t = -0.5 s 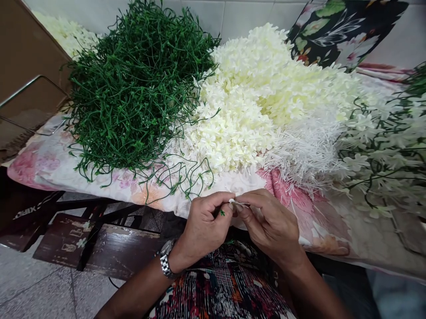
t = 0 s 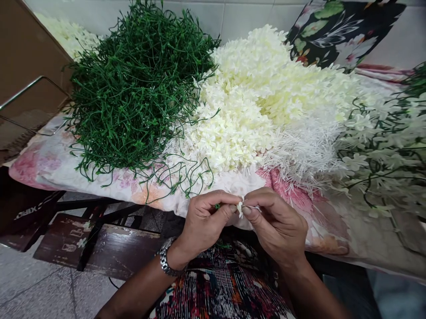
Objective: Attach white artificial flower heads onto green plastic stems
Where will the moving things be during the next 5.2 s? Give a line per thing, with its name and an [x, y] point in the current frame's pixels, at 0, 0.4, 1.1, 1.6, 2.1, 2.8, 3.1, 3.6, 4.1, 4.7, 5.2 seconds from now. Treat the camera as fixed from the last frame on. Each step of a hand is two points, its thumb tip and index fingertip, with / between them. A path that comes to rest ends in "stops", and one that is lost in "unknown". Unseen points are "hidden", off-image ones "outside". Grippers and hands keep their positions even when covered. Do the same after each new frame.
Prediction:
white flower head with stamen: [240, 208] [241, 209] [240, 208] [239, 207] [248, 203] [243, 203] [239, 202] [237, 201] [236, 202] [234, 197] [233, 196]
green plastic stem: [218, 207] [221, 215] [225, 222] [219, 215] [220, 200] [233, 205] [232, 204] [230, 202] [230, 201] [228, 199] [227, 197]
left hand: [238, 205]/[245, 206] [238, 207]/[242, 214] [234, 211]/[242, 212] [234, 205]/[238, 213] [226, 199]/[235, 206] [231, 204]/[234, 209] [229, 203]/[234, 209] [228, 200]/[231, 208] [224, 200]/[232, 207] [226, 200]/[229, 209] [226, 198]/[229, 208]
right hand: [244, 205]/[243, 208] [242, 209]/[243, 212] [240, 213]/[241, 214] [238, 209]/[234, 205] [246, 202]/[248, 205] [247, 205]/[242, 206] [245, 204]/[239, 209] [239, 202]/[237, 207] [240, 201]/[235, 207] [238, 200]/[235, 201] [238, 195]/[235, 201]

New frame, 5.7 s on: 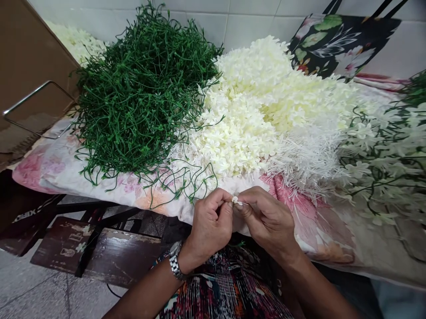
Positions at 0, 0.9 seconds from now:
right hand: [240, 202]/[236, 206] [250, 207]/[244, 210]

